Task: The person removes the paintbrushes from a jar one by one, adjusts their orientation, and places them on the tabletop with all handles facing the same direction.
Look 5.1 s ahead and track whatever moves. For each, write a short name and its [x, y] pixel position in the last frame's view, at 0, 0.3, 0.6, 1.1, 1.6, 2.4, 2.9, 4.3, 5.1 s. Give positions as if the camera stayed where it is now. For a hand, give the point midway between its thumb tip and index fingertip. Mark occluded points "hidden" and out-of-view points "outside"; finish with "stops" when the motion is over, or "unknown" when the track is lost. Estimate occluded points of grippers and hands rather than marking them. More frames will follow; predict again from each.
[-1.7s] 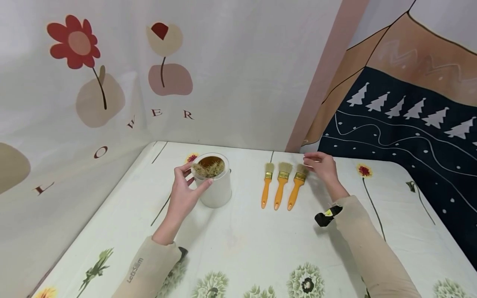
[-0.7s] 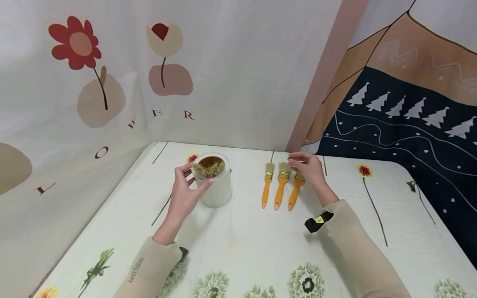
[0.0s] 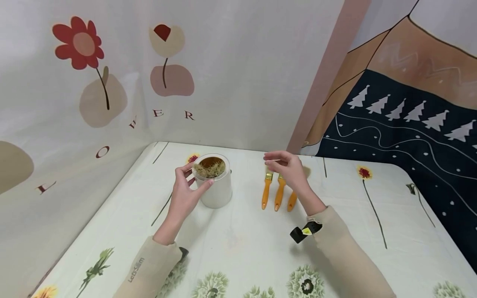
wide orange-handled paintbrush: hidden hidden hidden hidden [205, 171] [213, 167] [221, 158] [287, 148] [313, 173]
right hand: [260, 158] [246, 156] [225, 164] [196, 169] [197, 173] [209, 153] [226, 137] [303, 122] [326, 142]

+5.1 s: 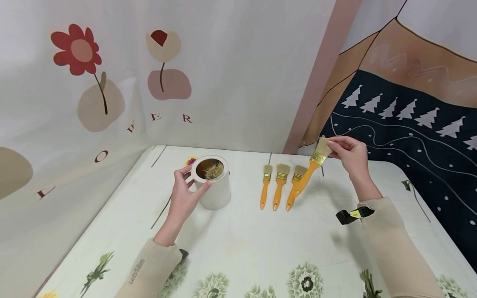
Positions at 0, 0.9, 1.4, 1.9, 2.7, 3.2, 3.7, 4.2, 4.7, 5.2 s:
wide orange-handled paintbrush: [309, 172] [317, 185] [316, 187] stops
right hand: [321, 141] [322, 160] [321, 166] [317, 167] [321, 161] [318, 158] [307, 158] [293, 161] [268, 164] [241, 165]

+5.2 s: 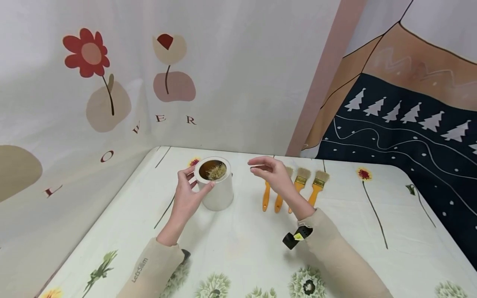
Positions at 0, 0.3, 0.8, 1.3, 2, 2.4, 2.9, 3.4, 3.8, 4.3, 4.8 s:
orange-handled paintbrush: hidden hidden [218, 173] [217, 175] [224, 167] [253, 152] [318, 152] [342, 173] [340, 183] [336, 190] [335, 192]
right hand: [244, 166] [229, 165] [214, 173] [211, 176] [225, 155] [266, 134] [335, 132] [355, 150] [350, 161] [345, 169] [341, 176]

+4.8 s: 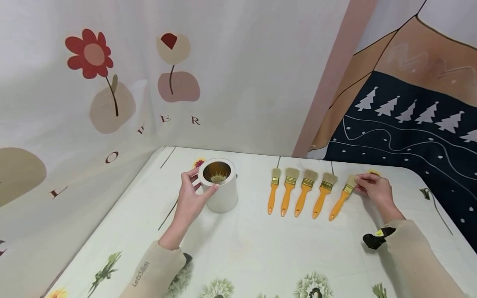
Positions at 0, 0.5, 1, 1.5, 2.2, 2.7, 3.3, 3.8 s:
right hand: [350, 179] [348, 180] [350, 176] [342, 167] [313, 160] [279, 160] [230, 168] [212, 179]

